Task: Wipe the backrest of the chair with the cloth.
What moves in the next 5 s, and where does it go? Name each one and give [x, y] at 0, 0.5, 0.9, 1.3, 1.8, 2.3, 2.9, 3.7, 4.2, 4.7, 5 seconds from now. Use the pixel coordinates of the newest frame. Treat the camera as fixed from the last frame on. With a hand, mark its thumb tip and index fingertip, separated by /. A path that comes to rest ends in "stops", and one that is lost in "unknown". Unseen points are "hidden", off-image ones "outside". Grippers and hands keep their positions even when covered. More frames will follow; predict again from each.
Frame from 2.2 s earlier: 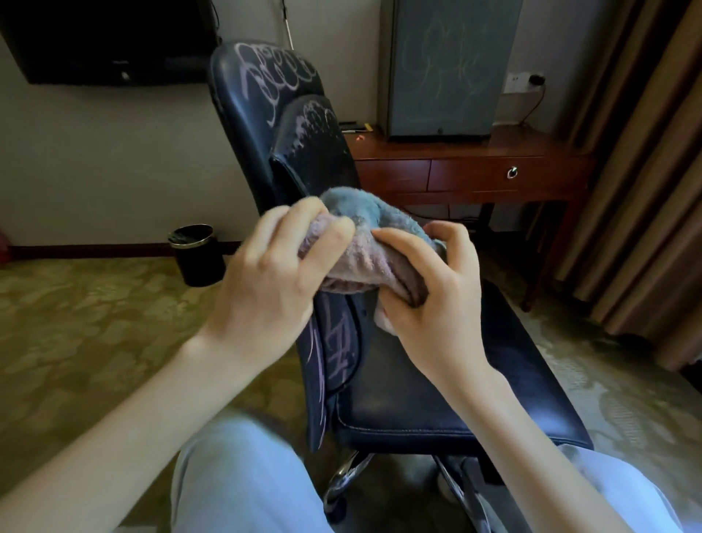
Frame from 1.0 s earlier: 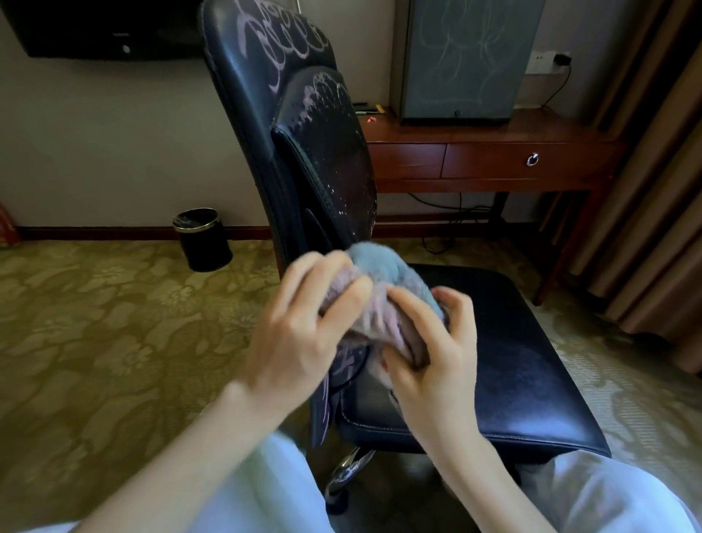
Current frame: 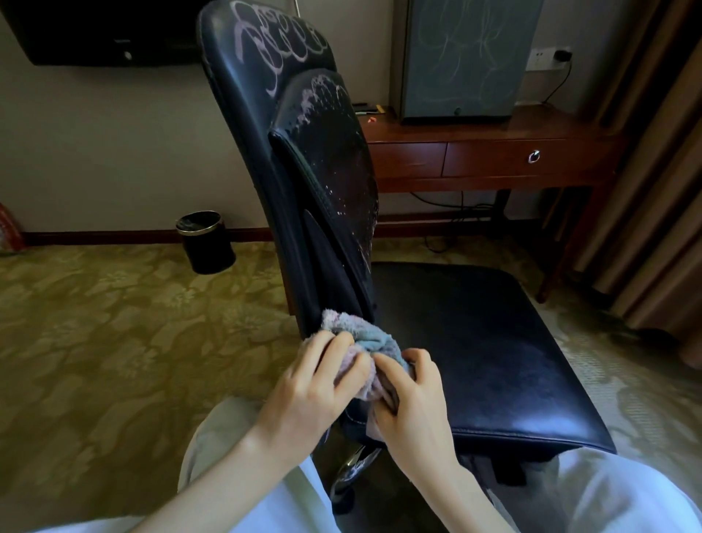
pink and blue cloth: [364, 352] [369, 334] [350, 259] [352, 360] [367, 375] [361, 272] [371, 397] [362, 262] [366, 397] [366, 286] [356, 311]
left hand: [343, 357]/[360, 347] [347, 326]/[358, 313] [309, 263]/[324, 238] [332, 370]/[345, 368] [346, 384]/[356, 375] [328, 276]/[336, 258] [353, 408]/[362, 397] [340, 264]/[347, 252] [362, 416]/[369, 402] [333, 277]/[340, 264] [316, 324]/[328, 293]
right hand: [369, 397]/[368, 358] [377, 362]/[379, 324] [369, 290]/[366, 243] [365, 397]/[360, 356] [378, 411]/[371, 369] [379, 294]/[373, 248] [376, 434]/[369, 395] [381, 296]/[373, 251] [385, 419]/[376, 379] [374, 313]/[377, 259] [366, 330]/[361, 287]

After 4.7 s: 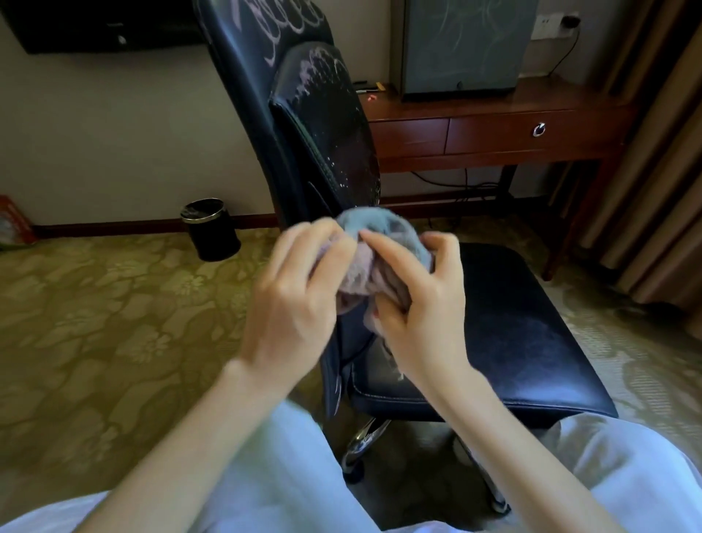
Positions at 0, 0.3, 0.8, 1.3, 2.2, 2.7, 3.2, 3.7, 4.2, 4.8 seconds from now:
pink and blue cloth: [367, 255] [358, 281] [366, 389] [370, 390] [345, 393] [339, 429] [346, 368] [341, 253] [360, 335] [352, 296]
left hand: [335, 244]/[342, 234] [320, 294]/[331, 264] [348, 401]/[356, 396] [357, 397]/[359, 401] [337, 396]/[337, 405] [331, 449]/[332, 453] [328, 377]/[332, 381] [315, 274]/[325, 253] [350, 349]/[358, 341] [334, 305]/[343, 294]
right hand: [376, 282]/[378, 229] [368, 298]/[363, 257] [364, 422]/[361, 390] [370, 414]/[365, 386] [353, 420]/[348, 391] [351, 443]/[345, 414] [363, 385]/[357, 358] [373, 280]/[363, 233] [378, 372]/[375, 327] [370, 317]/[373, 276]

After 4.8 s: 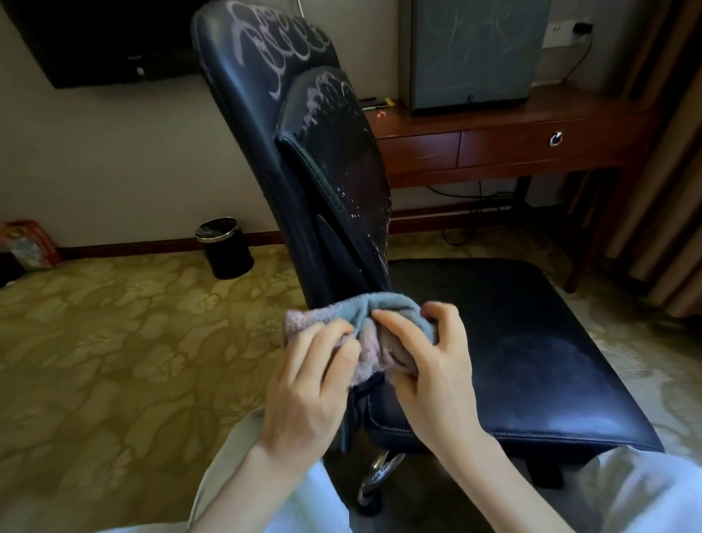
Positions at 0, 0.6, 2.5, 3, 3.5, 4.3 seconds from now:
pink and blue cloth: [364, 332] [321, 209] [311, 93] [298, 81] [305, 52] [332, 56]
left hand: [345, 345]/[354, 332] [284, 237]/[301, 209] unknown
right hand: [384, 353]/[386, 310] [359, 241]/[345, 185] [328, 119]/[338, 49] [323, 104]/[320, 63] [322, 83]/[317, 56] [344, 84]/[344, 63]

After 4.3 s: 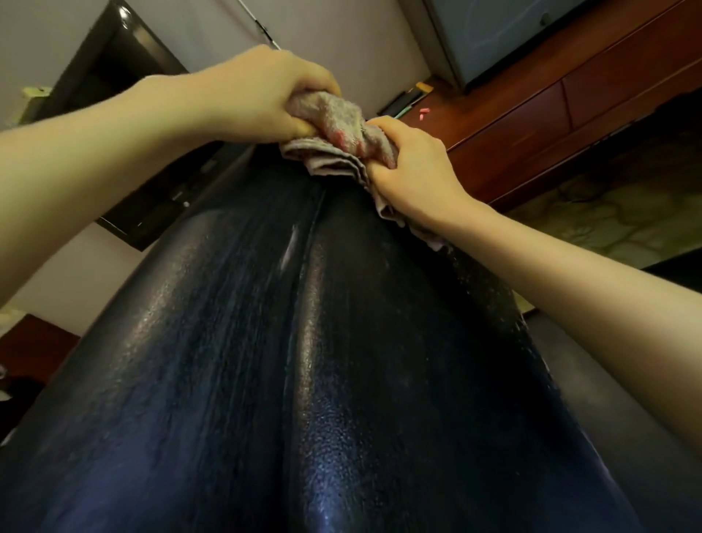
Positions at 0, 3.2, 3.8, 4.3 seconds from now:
pink and blue cloth: [338, 137] hidden hidden [367, 225]

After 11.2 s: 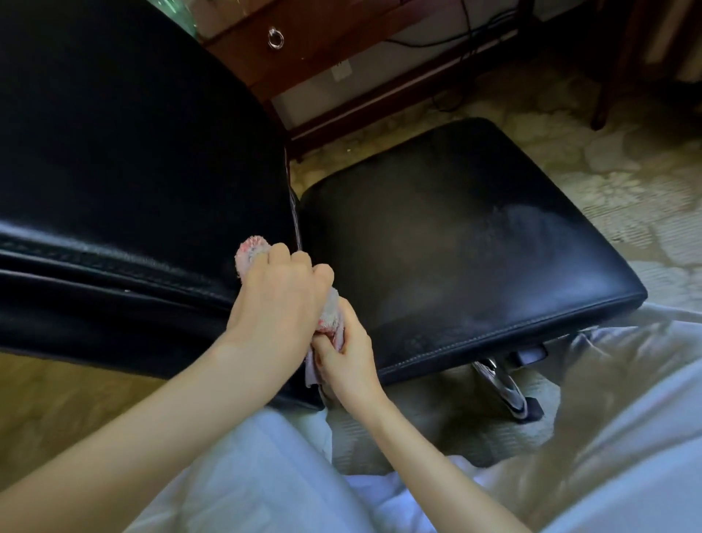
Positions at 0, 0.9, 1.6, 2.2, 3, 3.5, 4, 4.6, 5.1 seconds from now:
pink and blue cloth: [307, 297] [257, 260] [284, 258] [306, 157] [289, 204] [258, 265] [330, 118] [351, 100] [292, 193]
left hand: [299, 295]/[314, 272] [226, 275]/[251, 255] [255, 305]/[276, 272] [329, 165]/[334, 156] [311, 216]/[306, 215] [283, 289]/[275, 287] [352, 135]/[359, 124] [362, 128]/[361, 121] [306, 205]/[303, 205]
right hand: [323, 338]/[310, 303] [272, 298]/[276, 263] [292, 286]/[295, 259] [311, 193]/[318, 177] [296, 233]/[296, 232] [268, 284]/[264, 278] [352, 153]/[354, 144] [349, 146]/[348, 145] [303, 225]/[303, 226]

